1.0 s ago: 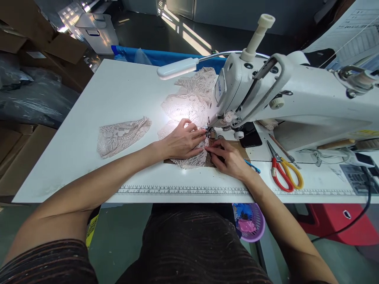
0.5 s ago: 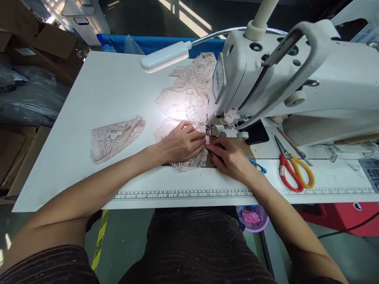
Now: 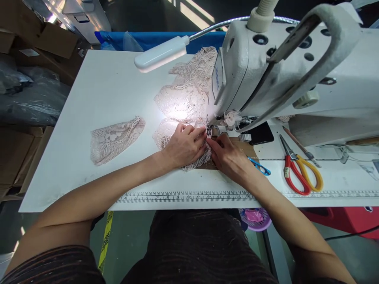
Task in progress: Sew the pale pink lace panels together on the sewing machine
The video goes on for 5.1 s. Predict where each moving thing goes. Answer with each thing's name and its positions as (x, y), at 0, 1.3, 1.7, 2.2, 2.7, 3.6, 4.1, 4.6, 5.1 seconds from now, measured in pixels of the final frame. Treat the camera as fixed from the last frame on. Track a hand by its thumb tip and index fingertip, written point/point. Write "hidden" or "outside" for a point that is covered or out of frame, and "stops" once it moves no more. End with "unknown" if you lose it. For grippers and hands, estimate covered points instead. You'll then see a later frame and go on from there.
left hand: (206, 146)/(205, 136) (201, 148)/(203, 149) (201, 155)/(202, 155) (204, 157)/(205, 156) (204, 158)/(207, 157) (203, 157)/(204, 158) (204, 156)/(205, 157) (205, 161)/(206, 157) (205, 162)/(205, 156)
right hand: (215, 150)/(207, 141) (217, 158)/(204, 152) (218, 162)/(206, 159) (224, 157)/(211, 155) (222, 152)/(208, 146) (224, 148)/(212, 140) (225, 147)/(214, 139) (220, 153)/(207, 148) (218, 153)/(207, 147)

